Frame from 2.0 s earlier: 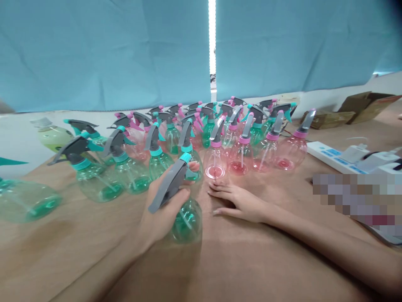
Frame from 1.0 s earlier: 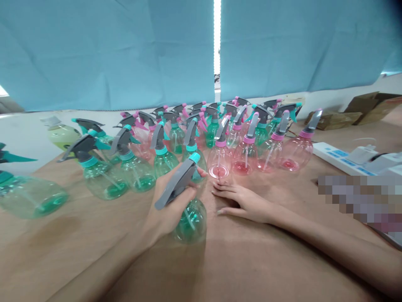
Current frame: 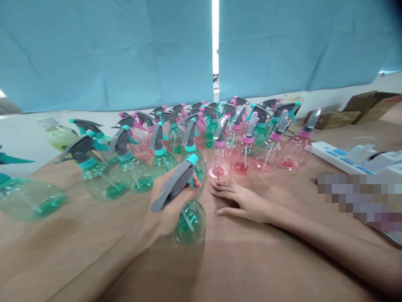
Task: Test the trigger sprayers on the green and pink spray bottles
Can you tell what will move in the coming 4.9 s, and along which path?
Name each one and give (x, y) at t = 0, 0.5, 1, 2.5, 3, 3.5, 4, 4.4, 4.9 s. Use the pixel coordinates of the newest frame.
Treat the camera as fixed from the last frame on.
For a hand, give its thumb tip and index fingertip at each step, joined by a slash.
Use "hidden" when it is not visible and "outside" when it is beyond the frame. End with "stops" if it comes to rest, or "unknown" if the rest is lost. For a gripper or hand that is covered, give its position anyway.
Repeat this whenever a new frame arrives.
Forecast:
left hand: (192, 189)/(196, 187) (194, 189)/(202, 170) (194, 187)/(202, 168) (191, 189)/(196, 186) (195, 184)/(202, 169) (196, 186)/(202, 170) (195, 186)/(202, 170) (192, 188)/(199, 179) (190, 188)/(197, 184)

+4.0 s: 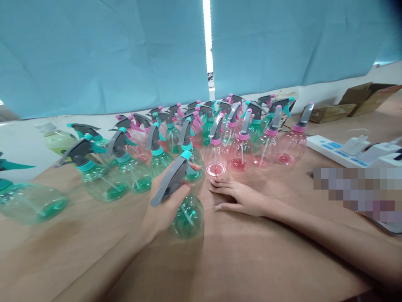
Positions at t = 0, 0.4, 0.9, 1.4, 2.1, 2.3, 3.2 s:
left hand: (190, 184)/(197, 168) (188, 186)/(195, 177) (186, 186)/(193, 182) (190, 184)/(197, 172) (193, 182)/(198, 163) (195, 181)/(197, 160) (202, 187)/(201, 161)

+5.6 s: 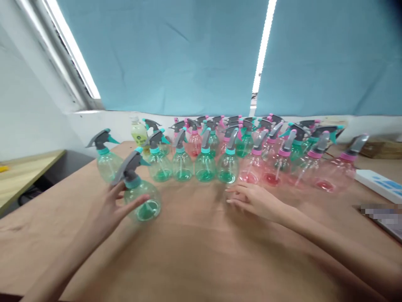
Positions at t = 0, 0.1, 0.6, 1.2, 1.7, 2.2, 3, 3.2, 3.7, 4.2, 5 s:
green spray bottle with grey trigger head: (139, 194) (131, 185) (133, 169) (134, 164) (133, 158) stops
green spray bottle with grey trigger head: (159, 160) (159, 160) (159, 160) (158, 161) (153, 177) (189, 213) (243, 196) stops
left hand: (146, 194)/(139, 184) (138, 183)/(129, 179) (137, 168)/(132, 162) (139, 163)/(133, 153) (123, 180)/(116, 167) (207, 189)/(204, 172) (250, 181)/(253, 177) (249, 181)/(252, 179) (252, 181)/(254, 180) (252, 183)/(251, 180) (251, 182)/(258, 173)
right hand: (230, 200)/(226, 197) (201, 195)/(199, 187) (148, 174)/(162, 155) (149, 171)/(164, 151) (145, 189)/(160, 167) (179, 242)/(189, 200) (257, 201)/(246, 196) (257, 201)/(246, 196) (258, 203)/(247, 196) stops

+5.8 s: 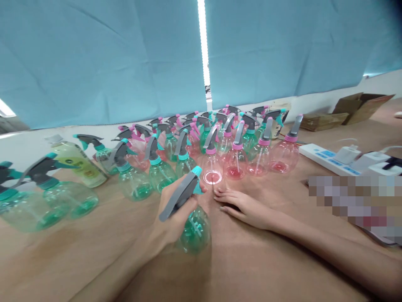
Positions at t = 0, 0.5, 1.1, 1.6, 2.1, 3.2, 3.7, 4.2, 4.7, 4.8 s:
left hand: (196, 199)/(200, 194) (196, 198)/(200, 195) (200, 192)/(206, 180) (200, 192)/(206, 179) (197, 197)/(201, 193) unknown

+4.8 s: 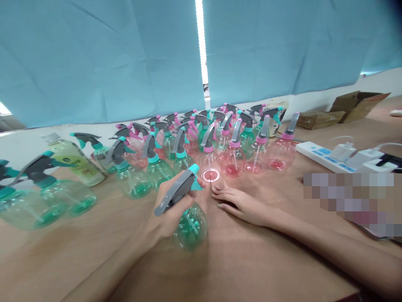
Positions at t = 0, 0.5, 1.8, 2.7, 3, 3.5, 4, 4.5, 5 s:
green spray bottle with grey trigger head: (188, 214) (188, 214) (190, 208) (190, 210) (189, 210) (190, 210) (190, 211) (191, 219) (160, 237)
left hand: (193, 198)/(201, 186) (193, 198)/(194, 196) (194, 190)/(200, 174) unknown
right hand: (220, 207)/(208, 199) (220, 207)/(208, 199) (220, 207)/(208, 199) (220, 207)/(209, 199) (220, 207)/(209, 199) (220, 207)/(209, 199) (219, 206)/(208, 199) (218, 207)/(208, 201) (192, 200)/(191, 195)

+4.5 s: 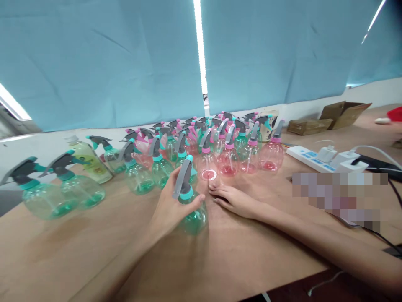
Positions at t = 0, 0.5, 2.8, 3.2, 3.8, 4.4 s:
green spray bottle with grey trigger head: (190, 206) (163, 220) (107, 183) stops
green spray bottle with grey trigger head: (136, 173) (136, 173) (147, 217) (160, 213) (192, 224) (196, 207)
left hand: (201, 195)/(188, 168) (169, 217)/(163, 205) (113, 186)/(97, 187) (117, 196)/(111, 191) (207, 200)/(206, 184) (201, 187)/(205, 182)
right hand: (214, 201)/(205, 196) (191, 193)/(190, 191) (134, 230)/(151, 201) (146, 229)/(164, 200) (175, 246)/(184, 202) (216, 198)/(212, 194)

